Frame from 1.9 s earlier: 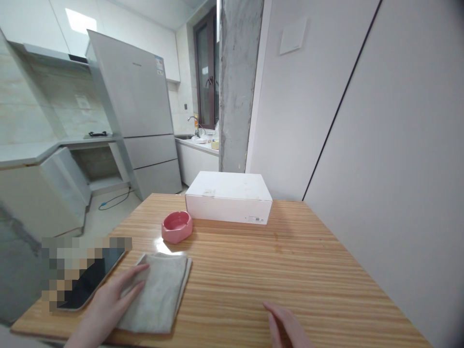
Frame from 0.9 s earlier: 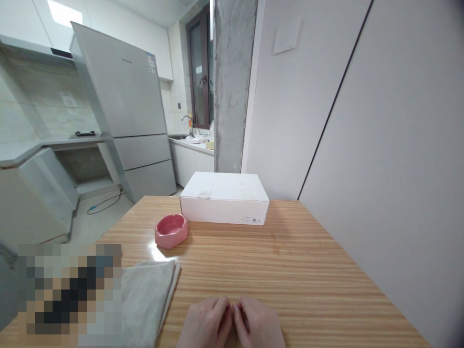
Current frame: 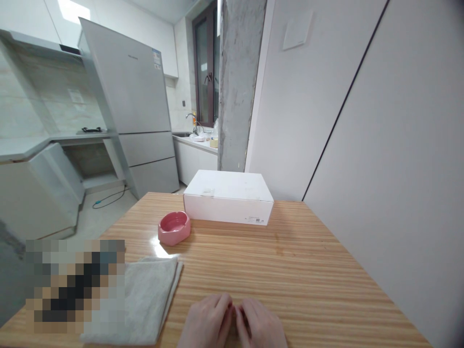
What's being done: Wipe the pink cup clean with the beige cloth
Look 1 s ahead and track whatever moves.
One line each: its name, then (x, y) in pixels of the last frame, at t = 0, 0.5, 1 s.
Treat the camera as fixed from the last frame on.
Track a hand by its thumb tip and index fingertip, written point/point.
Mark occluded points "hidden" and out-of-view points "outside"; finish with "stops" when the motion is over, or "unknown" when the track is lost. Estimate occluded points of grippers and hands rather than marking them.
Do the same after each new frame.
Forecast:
pink faceted cup: (174, 228) (177, 227) (191, 227)
left hand: (225, 307)/(229, 316) (187, 232)/(172, 215) (198, 227)/(186, 211)

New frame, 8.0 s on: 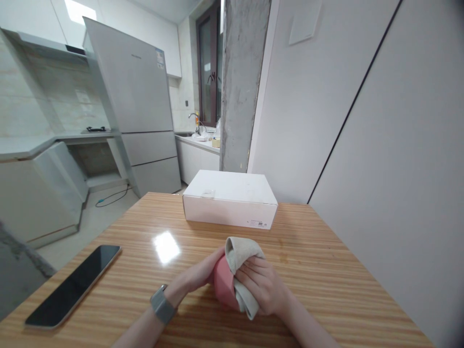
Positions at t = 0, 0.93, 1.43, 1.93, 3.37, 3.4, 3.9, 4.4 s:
pink faceted cup: (225, 280) (228, 272) (232, 262) (230, 271) (242, 256) (240, 257) (228, 279) hidden
beige cloth: (244, 271) (248, 268) (253, 261) (250, 270) (261, 254) (261, 255) (250, 276) (255, 262)
left hand: (229, 245)/(235, 248) (231, 239)/(243, 244) (229, 240)/(238, 234) (233, 239)/(239, 237) (237, 247)/(245, 243) (234, 244)/(243, 245) (233, 241)/(250, 252) unknown
right hand: (245, 294)/(230, 273) (244, 290)/(232, 270) (248, 291)/(236, 264) (249, 289)/(236, 275) (258, 285)/(247, 256) (257, 286)/(245, 258) (248, 295)/(235, 283) (249, 287)/(240, 270)

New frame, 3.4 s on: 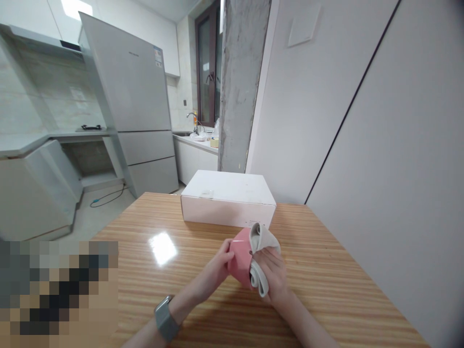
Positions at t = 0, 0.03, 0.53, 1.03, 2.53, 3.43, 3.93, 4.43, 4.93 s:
pink faceted cup: (241, 257) (239, 258) (227, 280) hidden hidden (227, 271) (230, 271) (233, 271) (240, 258)
beige cloth: (261, 255) (260, 256) (249, 277) (255, 263) (253, 270) (251, 274) (255, 258) (253, 268) (259, 252)
left hand: (236, 248)/(245, 244) (234, 245)/(242, 245) (233, 242)/(249, 253) unknown
right hand: (258, 286)/(246, 256) (257, 287)/(245, 259) (247, 296)/(235, 284) (249, 288)/(239, 271) (251, 295)/(237, 276) (248, 294)/(234, 278) (250, 288)/(238, 261) (251, 289)/(238, 273) (255, 274)/(246, 268)

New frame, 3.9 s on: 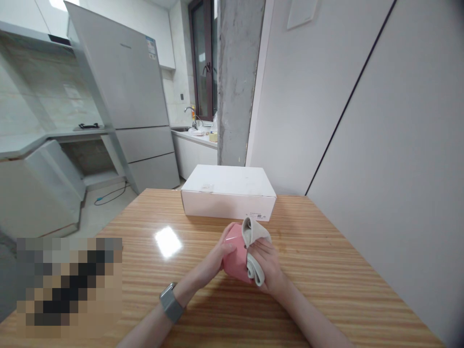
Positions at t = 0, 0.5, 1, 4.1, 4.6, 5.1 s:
pink faceted cup: (231, 261) (234, 261) (240, 248) (228, 256) (230, 255) (231, 253)
beige cloth: (254, 248) (253, 258) (259, 242) (249, 254) (251, 255) (251, 246)
right hand: (251, 276)/(238, 251) (251, 277)/(238, 262) (254, 264)/(246, 258) (244, 280)/(233, 258) (248, 278)/(236, 261) (247, 267)/(236, 252)

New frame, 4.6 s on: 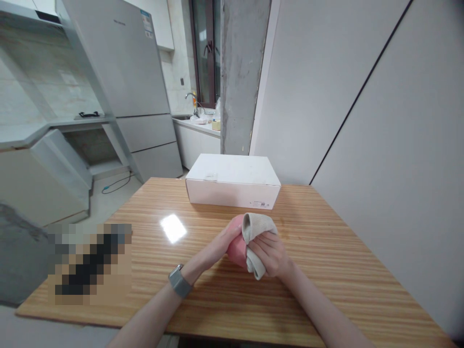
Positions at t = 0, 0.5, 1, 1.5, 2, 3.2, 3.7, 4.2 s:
pink faceted cup: (235, 240) (236, 239) (237, 237) (236, 236) hidden (246, 236) (237, 250) (238, 244)
beige cloth: (256, 241) (256, 232) (255, 228) (254, 226) (254, 230) (266, 239) (258, 252) (260, 247)
right hand: (254, 261)/(241, 245) (252, 251)/(241, 237) (251, 247)/(239, 233) (249, 244)/(239, 229) (252, 252)/(240, 233) (258, 261)/(249, 243) (254, 272)/(242, 256) (256, 271)/(244, 246)

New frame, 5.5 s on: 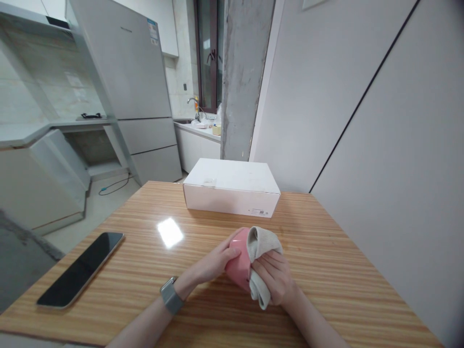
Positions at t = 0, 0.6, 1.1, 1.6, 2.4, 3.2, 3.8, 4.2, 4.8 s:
pink faceted cup: (240, 259) (241, 261) (243, 258) (241, 258) (236, 268) (241, 265) (240, 268) (239, 269) (237, 271)
left hand: (242, 249)/(249, 232) (237, 241)/(248, 240) (235, 233)/(254, 238) (240, 240)/(251, 233) (236, 235)/(256, 244) (237, 237)/(255, 248) (237, 240)/(254, 251) unknown
right hand: (253, 282)/(245, 264) (261, 290)/(246, 263) (262, 287)/(246, 257) (259, 289)/(245, 261) (257, 291)/(243, 274) (258, 293)/(245, 262) (261, 291)/(246, 274) (259, 289)/(249, 275) (256, 293)/(244, 276)

